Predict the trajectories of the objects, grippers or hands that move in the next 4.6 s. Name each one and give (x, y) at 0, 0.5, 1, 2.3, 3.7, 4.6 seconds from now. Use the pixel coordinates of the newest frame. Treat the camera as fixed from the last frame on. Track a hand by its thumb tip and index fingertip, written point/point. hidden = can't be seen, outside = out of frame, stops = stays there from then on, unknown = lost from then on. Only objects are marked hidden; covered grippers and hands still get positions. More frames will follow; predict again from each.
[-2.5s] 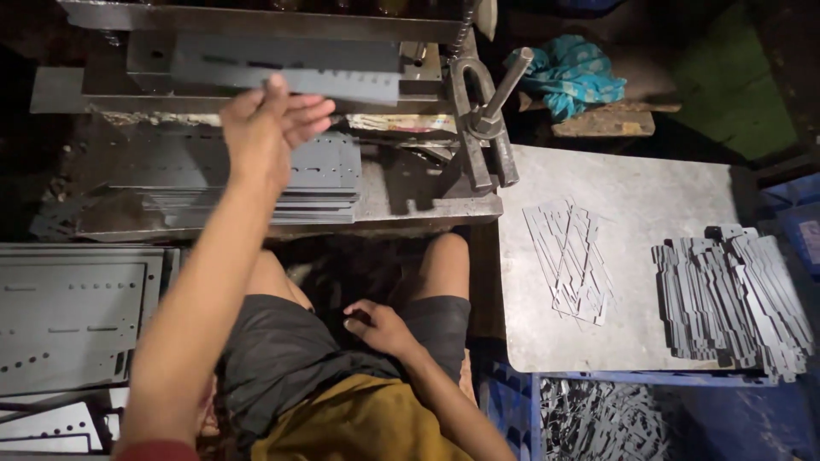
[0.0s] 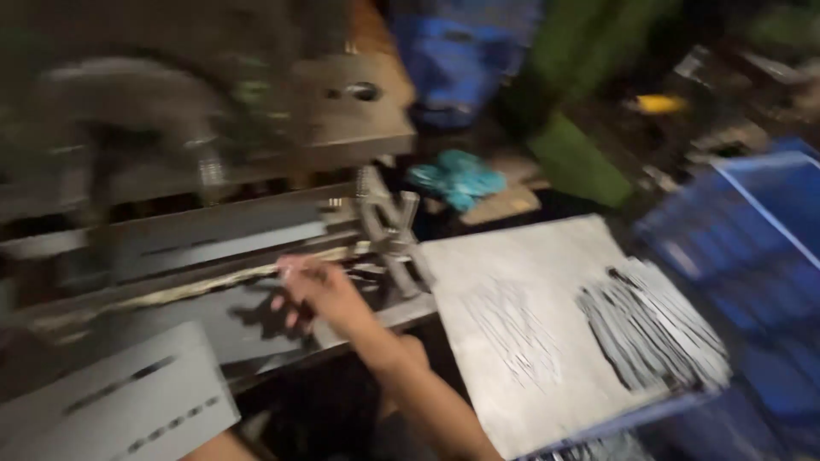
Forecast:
perforated gray metal sheet: (215, 239) outside (278, 439) (78, 298) (414, 321) hidden
perforated gray metal sheet: (109, 403) (2, 331) (2, 331) outside (75, 294) (75, 309)
left hand: (82, 427)/(94, 399) (49, 354)/(74, 347) (216, 402)/(266, 383) (119, 331)/(167, 333) (80, 339)/(112, 335) outside
right hand: (289, 274)/(279, 272) (298, 395)/(291, 430) (335, 358)/(313, 372) (327, 364)/(308, 378) (497, 334)/(481, 339) (172, 286)/(152, 295)

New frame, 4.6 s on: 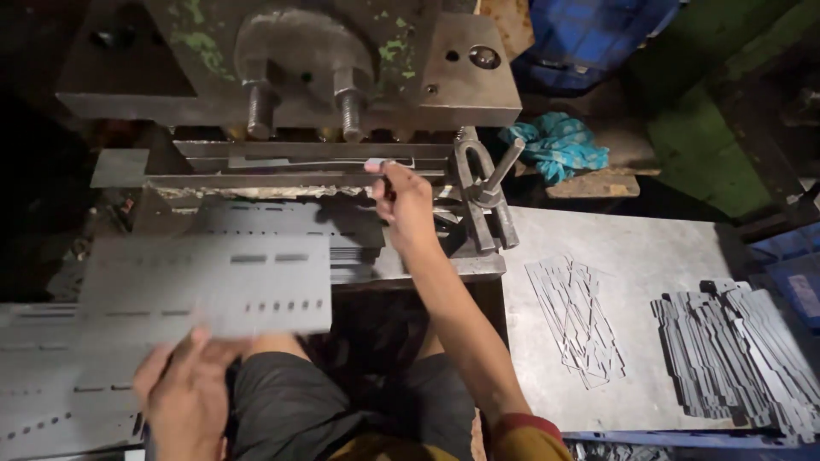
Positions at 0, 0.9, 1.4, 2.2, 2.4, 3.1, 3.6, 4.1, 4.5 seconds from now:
perforated gray metal sheet: (320, 161) (611, 331) (579, 319) hidden hidden hidden hidden hidden hidden
perforated gray metal sheet: (208, 286) (339, 158) (339, 158) (322, 165) (353, 256) (426, 339) (341, 320) (258, 212) (326, 145)
perforated gray metal sheet: (284, 220) (284, 220) (305, 226) (170, 296) (250, 204) (326, 155) (326, 155) (362, 207) (398, 348)
left hand: (194, 350)/(200, 345) (312, 174)/(330, 185) (320, 244)/(321, 217) (145, 348)/(153, 360) (234, 249)/(237, 245) (386, 302)/(410, 283) (296, 334)/(319, 298) (242, 252)/(242, 217) (322, 153)/(342, 173)
right hand: (386, 178)/(369, 178) (671, 410)/(642, 398) (524, 365)/(517, 356) (380, 172)/(365, 185) (432, 271)/(436, 277) (494, 312)/(478, 294) (399, 239)/(389, 232) (445, 203)/(438, 213) (490, 341)/(474, 359)

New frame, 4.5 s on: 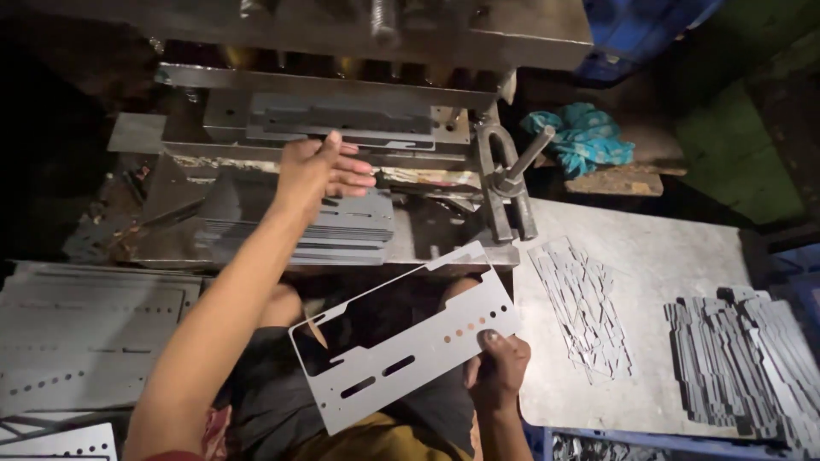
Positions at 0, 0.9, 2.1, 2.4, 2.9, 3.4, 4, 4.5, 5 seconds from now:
perforated gray metal sheet: (341, 122) (341, 137) (577, 310) hidden hidden hidden hidden hidden hidden
perforated gray metal sheet: (402, 336) (277, 259) (333, 139) (333, 139) (354, 161) (573, 308) hidden hidden hidden
perforated gray metal sheet: (301, 202) (301, 202) (301, 202) (301, 202) (294, 205) (300, 185) (300, 151) (329, 124) (329, 124)
perforated gray metal sheet: hidden hidden hidden hidden hidden hidden (295, 211) (295, 211) (286, 191)
left hand: (337, 129)/(355, 152) (222, 289)/(236, 254) (311, 235)/(320, 206) (311, 230)/(317, 206) (310, 227)/(311, 204) (294, 194)/(311, 180) (292, 183)/(296, 187) (324, 218)/(332, 196) (300, 211)/(320, 188)
right hand: (495, 335)/(478, 352) (409, 154)/(393, 155) (545, 360)/(519, 353) (452, 292)/(428, 292) (445, 198)/(424, 207) (560, 364)/(549, 349) (441, 310)/(434, 302) (439, 318)/(433, 311) (433, 300)/(427, 292)

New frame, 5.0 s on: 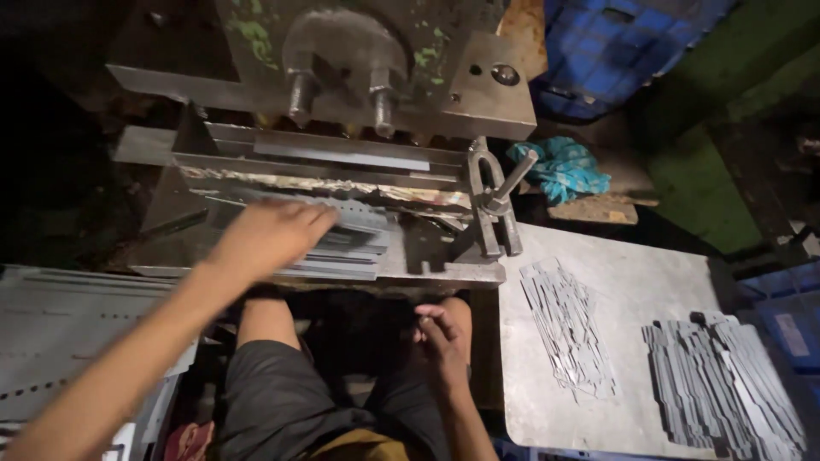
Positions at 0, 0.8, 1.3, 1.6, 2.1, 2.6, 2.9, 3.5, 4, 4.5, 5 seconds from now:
perforated gray metal sheet: (341, 154) (349, 315) (402, 353) (324, 289) (340, 150) (340, 150) (340, 150) (381, 311) (562, 326) hidden hidden
perforated gray metal sheet: (295, 214) (337, 148) (337, 148) (337, 148) (354, 328) (392, 351) (361, 326) (337, 146) (337, 146) (337, 146) (330, 144)
perforated gray metal sheet: hidden (298, 219) (298, 219) (298, 219) (298, 219) (298, 219) (298, 219) (298, 219) (298, 219) (290, 206) (252, 281)
left hand: (303, 232)/(323, 211) (329, 156)/(336, 162) (359, 314)/(389, 294) (273, 296)/(287, 264) (316, 151)/(327, 162) (365, 297)/(392, 291) (300, 322)/(331, 291) (314, 147)/(327, 165) (309, 246)/(319, 218) (290, 224)/(315, 184) (224, 307)/(235, 306)
right hand: (424, 321)/(419, 313) (457, 313)/(438, 328) (450, 278)/(432, 281) (399, 181)/(382, 184) (450, 309)/(436, 328) (454, 298)/(438, 299) (385, 219)/(372, 223) (482, 320)/(476, 338) (591, 391)/(568, 380) (442, 318)/(429, 314) (403, 174)/(381, 177)

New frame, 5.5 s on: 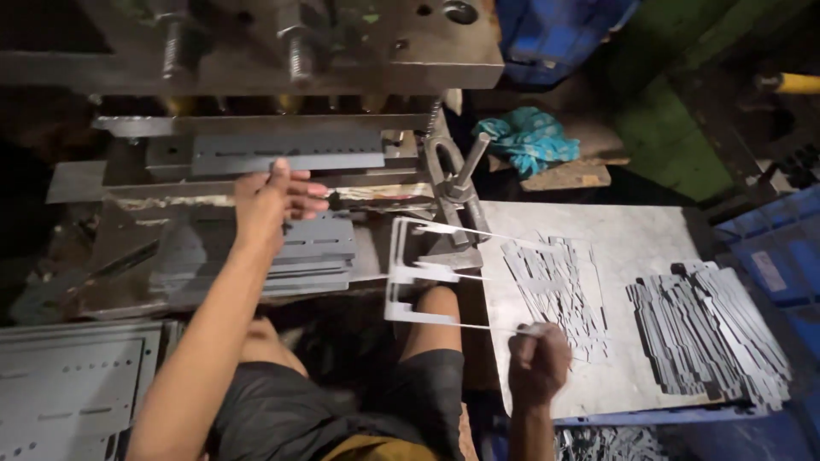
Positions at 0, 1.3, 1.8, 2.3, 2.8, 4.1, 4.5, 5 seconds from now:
perforated gray metal sheet: (290, 150) (315, 186) (352, 319) (342, 315) (245, 226) (306, 224) (516, 270) hidden
perforated gray metal sheet: (256, 237) (192, 217) (304, 151) (304, 151) (288, 184) (261, 166) (299, 148) (299, 148)
left hand: (284, 153)/(302, 173) (216, 259)/(222, 250) (344, 213)/(364, 235) (298, 326)/(317, 285) (225, 240)/(223, 212) (203, 194)/(235, 179) (287, 165)/(305, 183) (283, 226)/(291, 201)
right hand: (556, 334)/(532, 344) (386, 208)/(377, 240) (438, 313)/(419, 320) (381, 229)/(372, 232) (382, 199)/(373, 227) (400, 232)/(390, 244) (577, 335)/(568, 336) (477, 340)/(475, 325)

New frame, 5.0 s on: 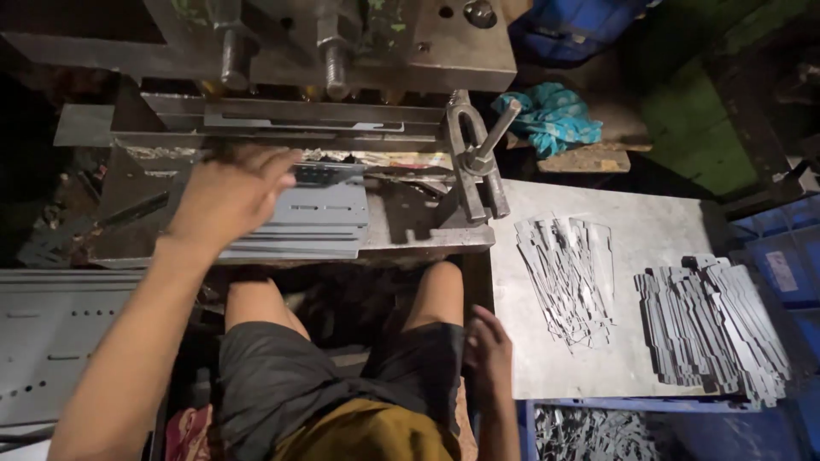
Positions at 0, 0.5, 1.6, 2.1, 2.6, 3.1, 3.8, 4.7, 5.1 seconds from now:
perforated gray metal sheet: (272, 182) (208, 289) (317, 114) (317, 114) (333, 272) (395, 310) (241, 197) (311, 105) (316, 152)
perforated gray metal sheet: hidden (256, 190) (279, 186) (144, 231) (300, 120) (313, 109) (282, 138) (388, 320) (237, 178)
left hand: (286, 198)/(296, 172) (167, 297)/(176, 284) (298, 202)/(314, 182) (143, 278)/(152, 280) (274, 139)/(286, 138) (378, 250)/(403, 266) (216, 217)/(216, 184) (337, 282)/(372, 257) (228, 213)/(225, 176)
right hand: (478, 323)/(477, 308) (371, 130)/(351, 128) (499, 330)/(496, 316) (385, 203)/(373, 194) (425, 273)/(407, 298) (463, 272)/(444, 278) (395, 153)/(382, 178) (411, 224)/(397, 227) (408, 157)/(399, 178)

